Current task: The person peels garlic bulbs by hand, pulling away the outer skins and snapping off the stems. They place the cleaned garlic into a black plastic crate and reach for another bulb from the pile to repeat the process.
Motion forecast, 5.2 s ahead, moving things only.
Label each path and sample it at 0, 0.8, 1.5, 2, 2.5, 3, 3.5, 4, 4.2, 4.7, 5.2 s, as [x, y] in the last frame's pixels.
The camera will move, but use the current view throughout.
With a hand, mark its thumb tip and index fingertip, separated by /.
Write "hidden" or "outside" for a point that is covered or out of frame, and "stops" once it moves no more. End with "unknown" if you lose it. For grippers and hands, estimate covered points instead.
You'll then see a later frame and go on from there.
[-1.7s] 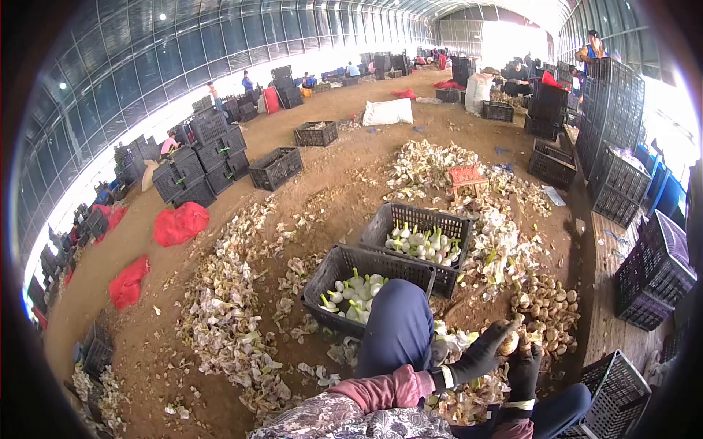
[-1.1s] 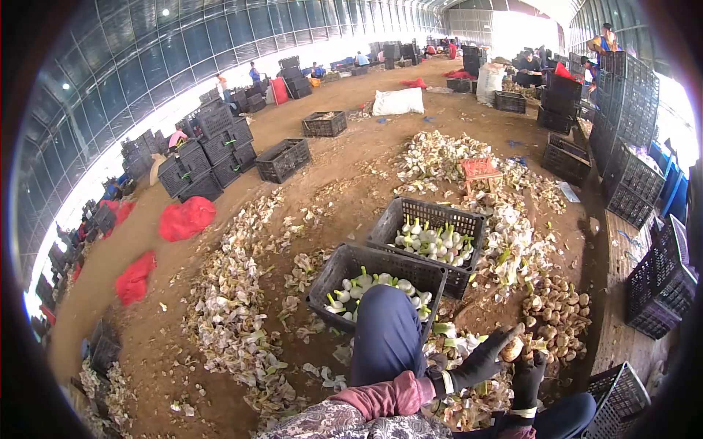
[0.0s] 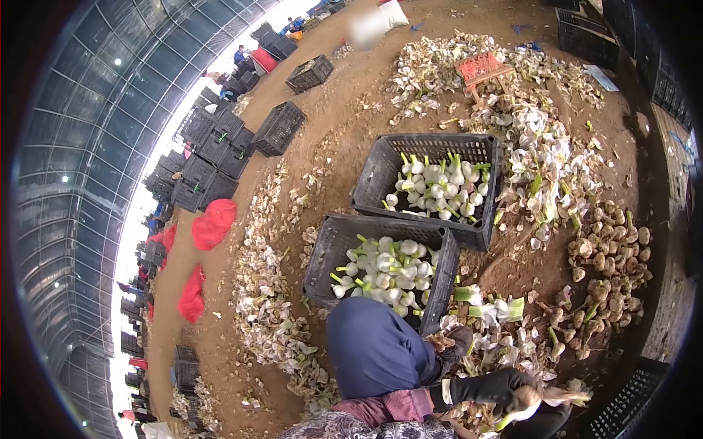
garlic bulb with green stem: [525, 403] [540, 406] [524, 431] outside outside [531, 425] [519, 411] [459, 389] [433, 377] hidden hidden
garlic bulb with thick green stem: hidden [559, 352] [559, 352] [559, 352] [559, 352] [559, 352] [559, 352] [559, 352] [559, 352] [554, 350] [537, 400]
left hand: [520, 400]/[538, 383] [524, 389]/[533, 377] [512, 395]/[516, 391] [508, 394]/[511, 392] [509, 409]/[511, 400] [522, 379]/[539, 370] [507, 366]/[529, 362] [454, 313]/[459, 298] [547, 363]/[558, 352] [548, 353]/[560, 346] [524, 415]/[547, 386]
right hand: [534, 397]/[547, 382] [523, 401]/[554, 380] [513, 415]/[540, 396] [567, 431]/[571, 405] [564, 427]/[563, 404] [510, 414]/[546, 402] [570, 407]/[574, 405] [511, 419]/[523, 406] [521, 422]/[535, 409] [546, 421]/[559, 409] [556, 413]/[549, 398]

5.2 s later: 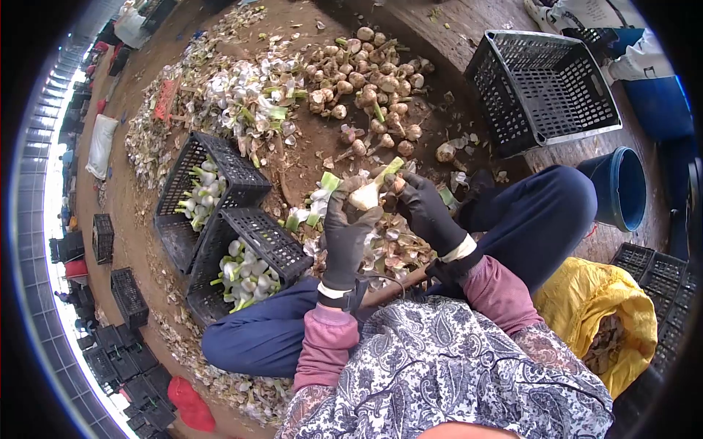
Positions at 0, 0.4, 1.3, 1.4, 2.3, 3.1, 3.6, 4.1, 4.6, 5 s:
garlic bulb with thick green stem: [364, 196] [350, 222] [330, 228] [335, 225] [354, 209] [375, 176] [202, 182] hidden hidden hidden
garlic bulb with pale stem: [358, 148] [358, 148] [358, 148] [358, 148] [358, 148] [358, 148] [358, 148] [365, 147] [362, 194] [347, 219]
left hand: [378, 213]/[356, 181] [368, 234]/[337, 206] [304, 230]/[331, 202] [313, 232]/[330, 198] [332, 217]/[344, 211] [358, 225]/[348, 204] [248, 175]/[257, 161] [374, 148]/[361, 141] [359, 205]/[359, 177] [360, 234]/[333, 200]
right hand: [393, 178]/[378, 182] [364, 208]/[352, 204] [368, 227]/[360, 190] [360, 250]/[344, 207] [367, 231]/[348, 193] [387, 189]/[368, 174] [381, 208]/[370, 178] [399, 185]/[395, 169] [388, 187]/[381, 185] [368, 199]/[361, 205]

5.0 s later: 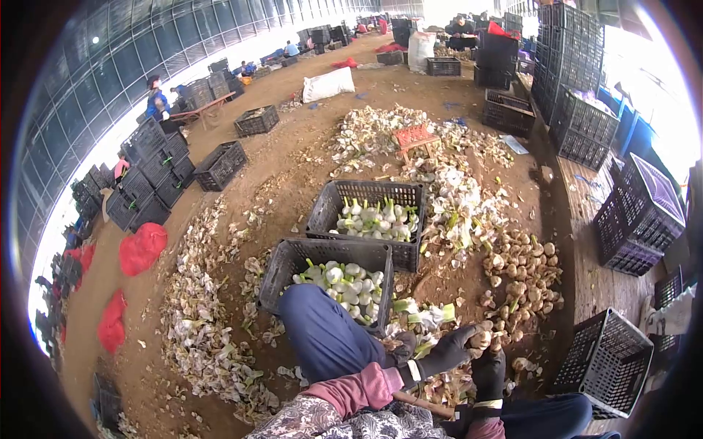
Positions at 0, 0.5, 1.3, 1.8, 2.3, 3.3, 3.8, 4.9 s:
garlic bulb with pale stem: [480, 339] [478, 337] [484, 336] [478, 324] [487, 335] [511, 332] [477, 324] [485, 335]
left hand: [477, 353]/[486, 323] [477, 353]/[484, 324] [487, 333]/[496, 329] [469, 311]/[483, 319] [476, 333]/[473, 328] [469, 356]/[478, 324] [473, 318]/[482, 314] [484, 347]/[489, 319]
right hand: [496, 341]/[486, 340] [492, 345]/[490, 344] [496, 344]/[498, 339] [484, 354]/[489, 332] [485, 347]/[502, 325] [504, 346]/[507, 328] [490, 354]/[507, 327] [492, 346]/[496, 340]

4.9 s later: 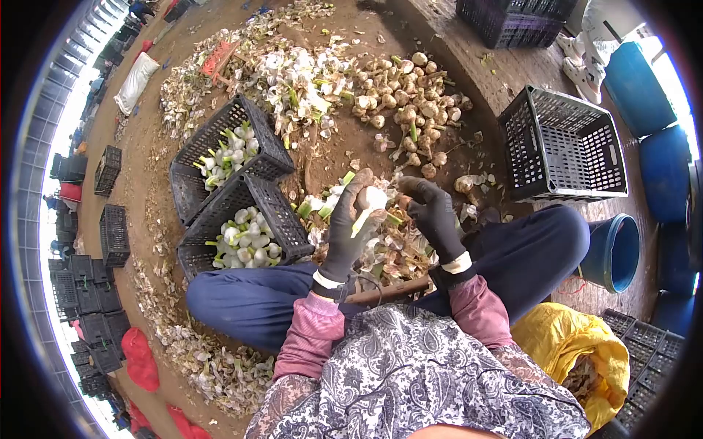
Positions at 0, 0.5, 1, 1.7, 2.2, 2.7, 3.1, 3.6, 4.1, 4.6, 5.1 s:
garlic bulb with pale stem: [372, 200] [235, 130] hidden hidden hidden hidden hidden hidden hidden hidden hidden
brown-skinned garlic bulb: [428, 170] [428, 170] [424, 167] [386, 196] [387, 191] [404, 190] [398, 190] [398, 204] [402, 190] [412, 189] [439, 166]
left hand: [382, 214]/[366, 179] [336, 137]/[340, 125] [427, 172]/[428, 169] [395, 201]/[391, 178] [387, 208]/[378, 176] [402, 206]/[393, 173] [378, 186]/[395, 185] [380, 189]/[408, 183] [382, 190]/[384, 176] [394, 197]/[391, 186] [393, 207]/[397, 204]
right hand: [399, 202]/[398, 192] [417, 204]/[411, 192] [442, 190]/[439, 181] [390, 205]/[386, 197] [406, 193]/[401, 198] [414, 197]/[409, 193] [407, 200]/[408, 190] [449, 176]/[442, 173] [393, 211]/[397, 181] [401, 206]/[408, 185] [435, 181]/[423, 166]

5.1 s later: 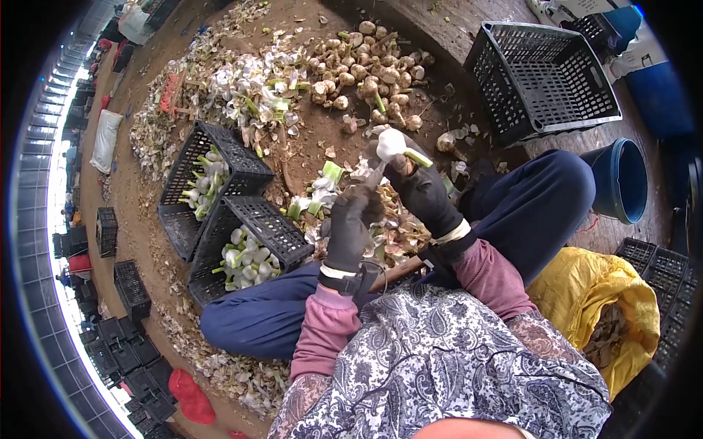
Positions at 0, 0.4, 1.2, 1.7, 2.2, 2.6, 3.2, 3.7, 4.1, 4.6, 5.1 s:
brown-skinned garlic bulb: [391, 144] [356, 172] hidden hidden hidden hidden hidden hidden hidden hidden hidden
small garlic bulb with thin stem: [387, 131] [387, 131] [387, 131] [380, 142] [355, 166] [351, 183] [359, 185] [361, 183] [361, 190] [351, 207] [367, 186]
left hand: [366, 193]/[370, 189] [357, 182]/[344, 160] [338, 137]/[338, 128] [385, 152]/[382, 148] [368, 174]/[353, 151] [363, 198]/[346, 171] [372, 198]/[349, 174] [341, 191]/[359, 175] [340, 179]/[365, 178] [331, 190]/[369, 166] [354, 185]/[347, 160]
right hand: [397, 158]/[382, 143] [365, 193]/[358, 161] [396, 170]/[389, 161] [417, 163]/[411, 147] [382, 178]/[375, 161] [373, 185]/[367, 166] [376, 176]/[367, 177] [373, 182]/[375, 171] [379, 187]/[369, 174] [432, 145]/[421, 145] [365, 206]/[360, 172]

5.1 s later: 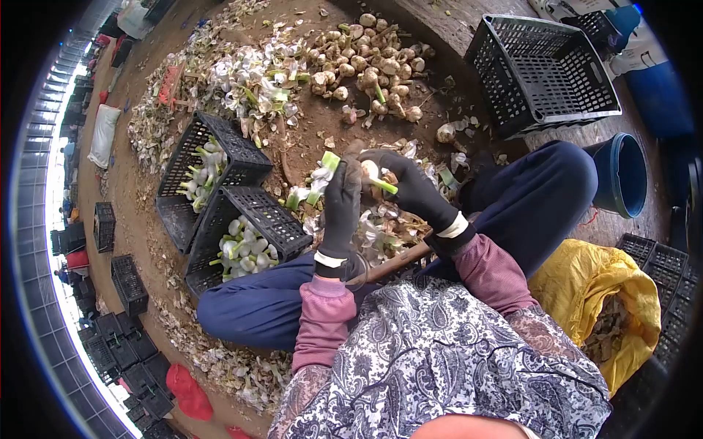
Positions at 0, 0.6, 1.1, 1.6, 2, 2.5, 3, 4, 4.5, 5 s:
small garlic bulb with thin stem: [368, 171] [384, 165] [385, 159] [417, 139] [421, 148] [447, 155] [455, 105] hidden hidden hidden
pinkish garlic bulb: [349, 114] [349, 114] [349, 114] [349, 114] [349, 114] [349, 114] [349, 114] [349, 114] [353, 113] [376, 145]
left hand: [355, 170]/[348, 146] [375, 172]/[364, 164] [385, 162]/[373, 157] [407, 149]/[396, 134] [410, 152]/[398, 142] [427, 165]/[416, 156] [420, 164]/[420, 155] [307, 115]/[307, 108] [360, 116]/[353, 118] [389, 152]/[375, 131]
right hand: [366, 192]/[360, 158] [384, 180]/[378, 155] [390, 173]/[380, 147] [413, 156]/[395, 117] [415, 161]/[397, 123] [433, 166]/[420, 130] [470, 112]/[441, 98] [413, 165]/[401, 154] [429, 159]/[415, 132] [384, 177]/[376, 157]

